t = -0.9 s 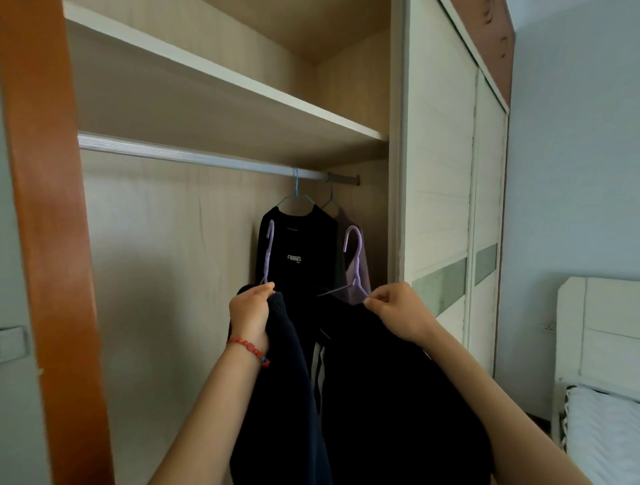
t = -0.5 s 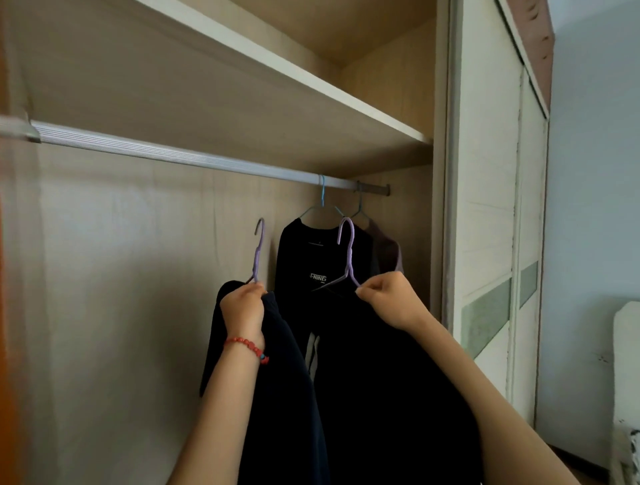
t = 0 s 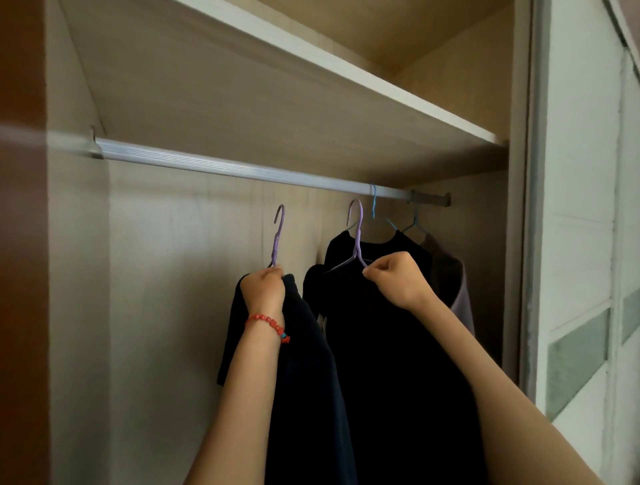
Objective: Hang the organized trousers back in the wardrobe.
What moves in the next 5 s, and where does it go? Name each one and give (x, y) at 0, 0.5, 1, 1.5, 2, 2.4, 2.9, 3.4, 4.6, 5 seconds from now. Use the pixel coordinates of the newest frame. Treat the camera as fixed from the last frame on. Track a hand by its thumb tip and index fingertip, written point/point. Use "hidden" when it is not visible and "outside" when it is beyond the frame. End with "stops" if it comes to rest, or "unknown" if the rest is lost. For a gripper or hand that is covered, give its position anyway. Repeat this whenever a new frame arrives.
navy trousers on a purple hanger: (300, 385) (254, 320) (201, 314) (159, 336) (161, 340) (188, 336) (190, 329) stops
black trousers with white drawstrings on a purple hanger: (390, 375) (351, 300) (309, 290) (299, 304) (304, 305) (309, 304) (318, 306) (301, 307) (314, 306) (314, 306)
black T-shirt on a blue hanger: (385, 247) (385, 247) (385, 247) (385, 247) (385, 247) (385, 247) (395, 291) (376, 287) (396, 311) (396, 311)
white sliding wardrobe door: (580, 260) (580, 260) (580, 260) (580, 260) (580, 260) (580, 260) (580, 260) (580, 260) (580, 260) (583, 245)
left hand: (283, 269)/(289, 272) (276, 202)/(278, 202) (221, 201)/(222, 205) (186, 210)/(179, 215) (186, 216)/(178, 221) (229, 195)/(212, 191) (327, 223)/(311, 227) (314, 224)/(299, 228) (384, 263)/(367, 254) (385, 274)/(370, 267)
right hand: (367, 270)/(378, 287) (340, 213)/(342, 223) (308, 213)/(314, 220) (298, 222)/(306, 227) (307, 224)/(312, 229) (317, 210)/(324, 231) (389, 236)/(389, 234) (375, 234)/(375, 238) (499, 236)/(501, 218) (521, 264)/(550, 251)

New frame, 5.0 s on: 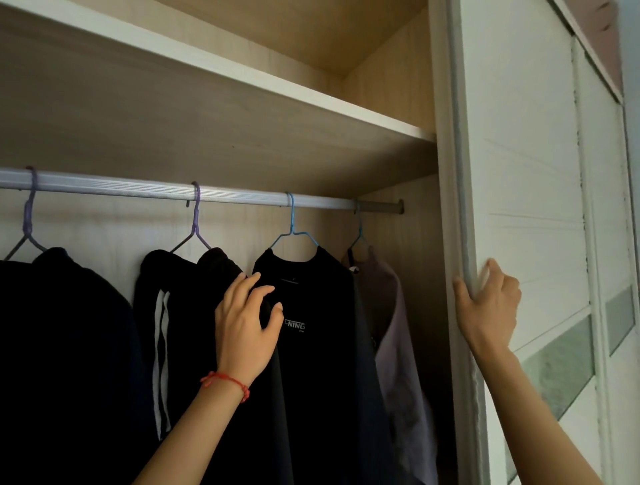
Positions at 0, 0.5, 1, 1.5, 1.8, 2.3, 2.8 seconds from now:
white sliding wardrobe door: (532, 250) (533, 255) (489, 268) (327, 357) hidden hidden hidden
left hand: (280, 303)/(273, 295) (271, 312)/(264, 293) (246, 367)/(244, 325) outside unknown
right hand: (458, 278)/(492, 260) (443, 281)/(478, 261) (368, 301)/(412, 268) (175, 356)/(252, 292) outside/(82, 322) unknown

